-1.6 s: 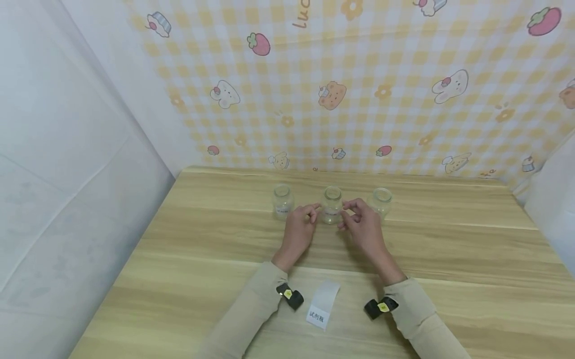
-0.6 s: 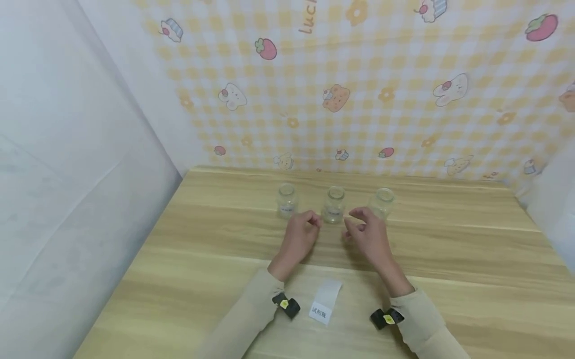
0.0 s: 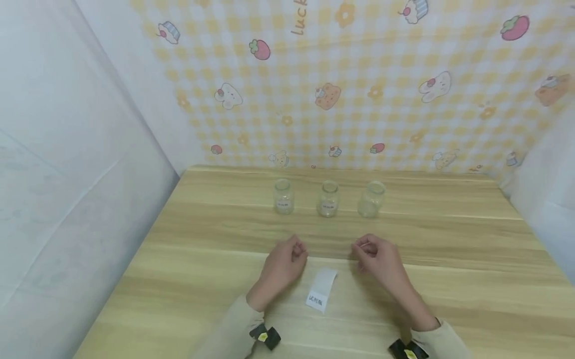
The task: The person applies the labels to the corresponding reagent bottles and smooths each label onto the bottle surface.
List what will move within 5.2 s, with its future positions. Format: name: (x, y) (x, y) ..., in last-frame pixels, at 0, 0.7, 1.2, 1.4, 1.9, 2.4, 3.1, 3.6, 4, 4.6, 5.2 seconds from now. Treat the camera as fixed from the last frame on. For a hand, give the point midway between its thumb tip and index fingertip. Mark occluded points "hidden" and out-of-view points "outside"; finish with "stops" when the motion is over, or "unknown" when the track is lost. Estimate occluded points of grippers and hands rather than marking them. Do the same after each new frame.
small white printed label: (315, 301) (318, 303) (325, 259) (333, 251) (353, 246) (350, 245) (355, 241) (355, 241) (356, 241) (360, 238) (360, 238)
white label backing paper strip: (322, 287) (326, 290) (335, 240) (340, 229) (360, 225) (358, 225) (363, 224) (362, 222) stops
left hand: (303, 255) (325, 275) (327, 230) (331, 221) (351, 234) (351, 239) (346, 237) (346, 238) (345, 239) (348, 243) (349, 244)
right hand: (350, 250) (336, 274) (349, 234) (347, 234) (364, 223) (365, 231) (366, 228) (365, 228) (364, 227) (368, 225) (367, 223)

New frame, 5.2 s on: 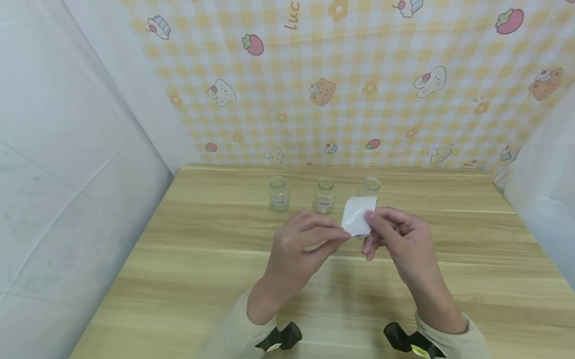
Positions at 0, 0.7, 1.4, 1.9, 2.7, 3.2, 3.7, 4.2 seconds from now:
small white printed label: (356, 235) (357, 234) (356, 235) (356, 236) (357, 237) (356, 236) (346, 224) (355, 215)
white label backing paper strip: (358, 215) (359, 215) (358, 217) (358, 216) (323, 311) (329, 312) stops
left hand: (345, 241) (344, 239) (344, 238) (345, 241) (343, 240) (341, 238) (335, 225) (344, 217)
right hand: (363, 220) (362, 218) (362, 217) (363, 217) (333, 309) (330, 274) (355, 228) (365, 219)

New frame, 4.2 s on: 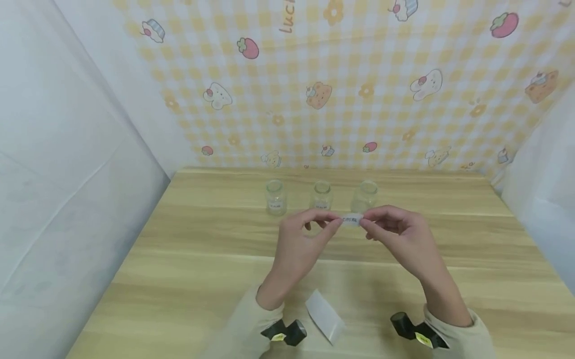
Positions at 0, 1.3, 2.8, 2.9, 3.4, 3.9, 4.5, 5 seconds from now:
small white printed label: (350, 219) (377, 203) (369, 212) stops
left hand: (339, 221) (369, 202) (361, 212) stops
right hand: (361, 224) (383, 205) (374, 214) stops

